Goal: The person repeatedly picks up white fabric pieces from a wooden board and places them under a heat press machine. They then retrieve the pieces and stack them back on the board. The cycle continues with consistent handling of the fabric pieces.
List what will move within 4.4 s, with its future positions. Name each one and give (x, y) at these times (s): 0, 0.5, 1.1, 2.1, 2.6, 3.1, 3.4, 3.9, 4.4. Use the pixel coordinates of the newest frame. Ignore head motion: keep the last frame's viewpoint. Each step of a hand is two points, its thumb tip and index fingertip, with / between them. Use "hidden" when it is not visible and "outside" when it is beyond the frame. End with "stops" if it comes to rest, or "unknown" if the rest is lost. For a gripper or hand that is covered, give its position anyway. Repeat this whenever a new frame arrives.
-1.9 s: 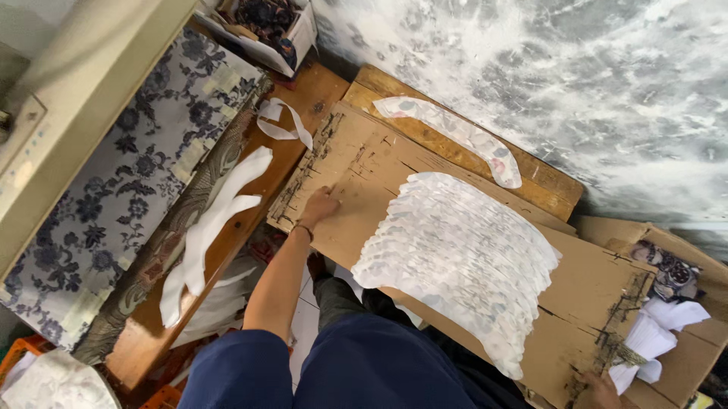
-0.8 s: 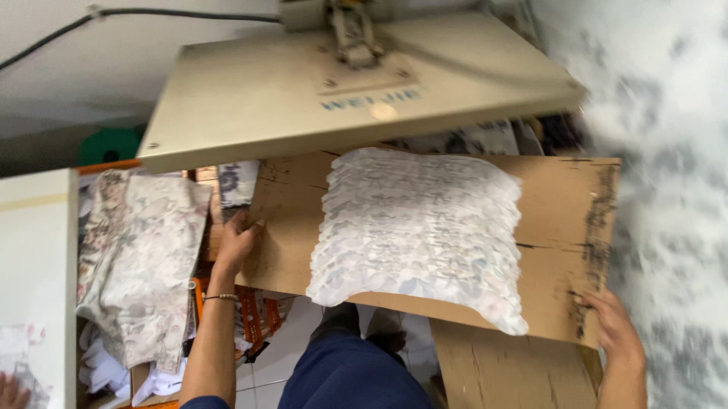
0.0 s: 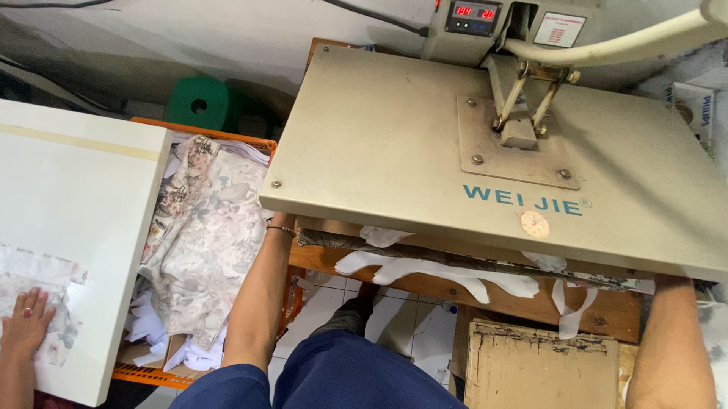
brown cardboard sheet: (466, 248) (461, 246) (455, 233) (466, 219) (454, 231) (443, 218) stops
batch of overlapping white fabric pieces: (387, 236) (383, 235) (378, 223) (459, 210) (448, 221) (447, 206) stops
left hand: (289, 166)/(297, 155) (292, 166)/(304, 157) (308, 168)/(303, 161) (312, 172)/(302, 174) (306, 187)/(299, 184) (296, 203)/(285, 204) (304, 210)/(294, 211) (302, 200)/(297, 204) (299, 189)/(294, 193)
right hand: (647, 218)/(645, 210) (620, 205)/(619, 198) (612, 191)/(610, 184) (666, 235)/(666, 228) unknown

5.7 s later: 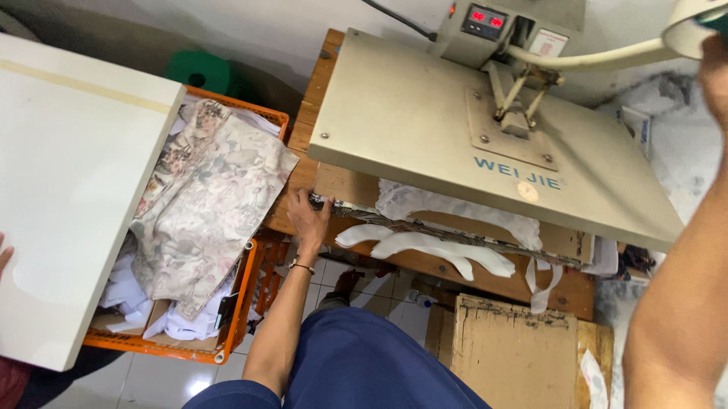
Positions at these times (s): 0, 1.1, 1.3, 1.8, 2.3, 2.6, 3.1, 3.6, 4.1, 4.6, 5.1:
heat press lever with green grip: (637, 53) (535, 170) (546, 165) (505, 187) (535, 174) (544, 159) stops
looped white fabric scrap: (543, 284) (543, 284) (543, 284) (543, 284) (543, 284) (543, 284) (543, 284) (547, 265) (562, 270) (568, 273) (568, 273)
left hand: (331, 198)/(310, 191) (467, 256)/(456, 245) (579, 257)/(558, 237) (551, 272)/(529, 248) (554, 292)/(548, 253) (537, 339)/(550, 309) (548, 334)/(551, 309) (560, 295)/(551, 283) (568, 279)/(564, 264) (556, 363)/(557, 349) (566, 317)/(567, 302)
right hand: (668, 76)/(696, 59) (517, 236)/(528, 227) (513, 242)/(522, 235) (468, 275)/(479, 263) (479, 278)/(504, 262) outside outside outside (562, 395)/(576, 399) (617, 384)/(621, 386) (599, 368)/(604, 370)

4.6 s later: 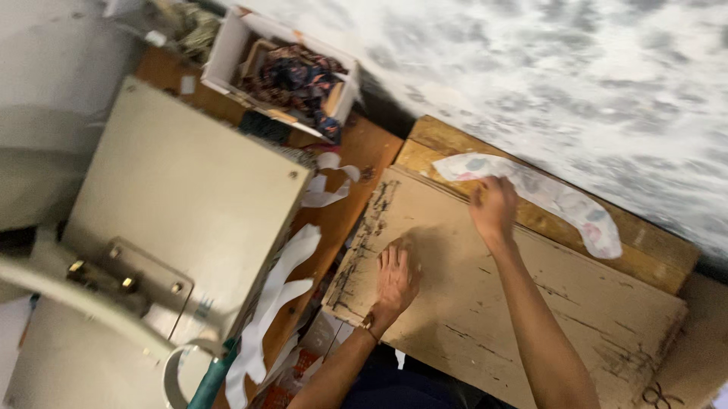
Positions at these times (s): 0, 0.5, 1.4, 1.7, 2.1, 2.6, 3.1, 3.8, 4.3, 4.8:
curved floral fabric piece: hidden hidden (530, 194) (568, 201) (600, 246) (489, 264) (484, 260) (507, 240) (504, 244) (509, 247)
left hand: (418, 263)/(407, 246) (372, 223)/(359, 208) (532, 190)/(513, 181) (648, 227)/(645, 219) (622, 269)/(619, 263) (450, 257)/(444, 255) (454, 251)/(442, 242) (470, 224)/(462, 221) (468, 227)/(462, 223) (466, 231)/(457, 222)
right hand: (475, 188)/(479, 184) (460, 180)/(465, 173) (516, 190)/(518, 188) (609, 245)/(579, 223) outside (572, 322)/(577, 317) (556, 310)/(563, 310) (588, 280)/(596, 277) (579, 295)/(591, 288) (587, 303)/(594, 301)

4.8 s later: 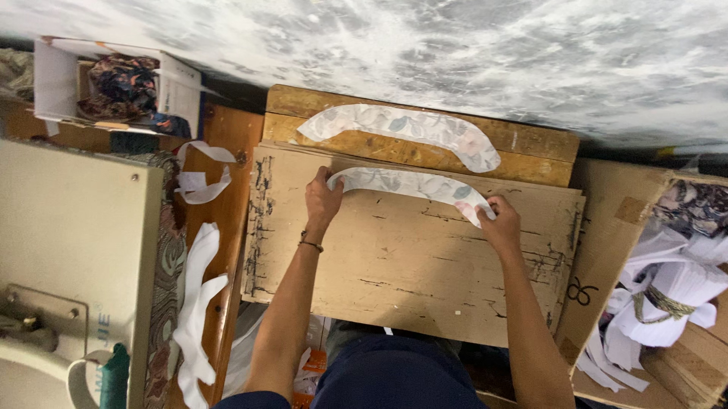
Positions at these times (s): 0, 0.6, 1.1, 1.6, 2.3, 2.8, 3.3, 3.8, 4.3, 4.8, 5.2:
curved floral fabric piece: (414, 184) (405, 157) stops
curved white interfacing strip: hidden hidden hidden (196, 347) (194, 390) (169, 387) (202, 269) (373, 208) (417, 160) (409, 159) (406, 161)
left hand: (341, 179)/(330, 173) (286, 233)/(280, 230) (199, 348)/(200, 359) (200, 384)/(203, 392) outside (158, 398)/(165, 395) (172, 350)/(180, 357) (283, 219)/(279, 224) (339, 149)/(335, 155) (336, 161)/(331, 163) (332, 158)/(328, 160)
right hand: (478, 210)/(484, 206) (492, 212)/(499, 207) (406, 212)/(409, 208) (261, 276)/(254, 265) (232, 321)/(228, 316) (183, 354)/(195, 366) (211, 210)/(213, 203) (432, 212)/(443, 205) (485, 188)/(489, 195) (476, 179)/(478, 179) (476, 185)/(479, 182)

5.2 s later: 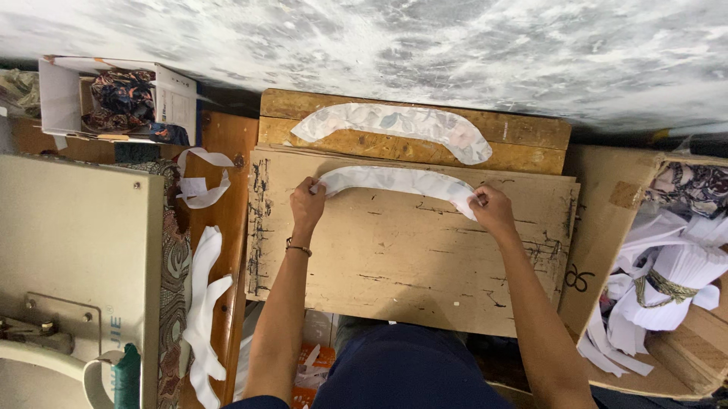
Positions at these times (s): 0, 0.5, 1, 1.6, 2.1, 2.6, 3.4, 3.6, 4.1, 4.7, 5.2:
curved floral fabric piece: (395, 120) (395, 120) (395, 120) (395, 120) (395, 120) (395, 120) (399, 124) (398, 122) (393, 117) (375, 113) (433, 189)
left hand: (323, 182)/(319, 183) (324, 180)/(318, 181) (301, 197)/(296, 203) (287, 174)/(280, 173) (303, 120)/(297, 116) (307, 114)/(305, 109) (308, 103)/(304, 111) (303, 103)/(301, 106) (301, 86)/(299, 95) (319, 109)/(316, 128) (346, 197)/(346, 189)
right hand: (470, 200)/(473, 197) (475, 205)/(478, 198) (481, 202)/(488, 193) (383, 158)/(384, 152) (424, 224)/(431, 216) (379, 215)/(386, 206) (376, 210)/(382, 201) (351, 183)/(355, 174) (323, 160)/(328, 157) (434, 89)/(414, 80) (431, 180)/(414, 177)

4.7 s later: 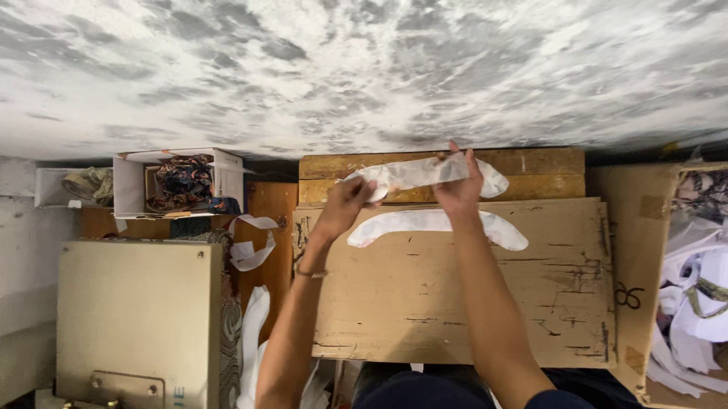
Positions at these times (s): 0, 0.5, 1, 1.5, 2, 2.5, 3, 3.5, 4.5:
curved floral fabric piece: (412, 174) (485, 241) (506, 280) (495, 301) (433, 282) (437, 274) (442, 242) (444, 238) (431, 234)
left hand: (375, 183)/(371, 199) (405, 259)/(402, 250) (477, 296)/(478, 292) (427, 322)/(422, 323) (382, 282)/(381, 284) (367, 283)/(369, 277) (383, 247)/(382, 246) (386, 238)/(382, 235) (354, 267)/(334, 263)
right hand: (471, 151)/(450, 145) (488, 236)/(469, 234) (517, 278)/(500, 262) (550, 295)/(554, 283) (505, 291)/(501, 282) (488, 271)/(488, 266) (510, 254)/(511, 252) (510, 246)/(509, 243) (523, 261)/(531, 251)

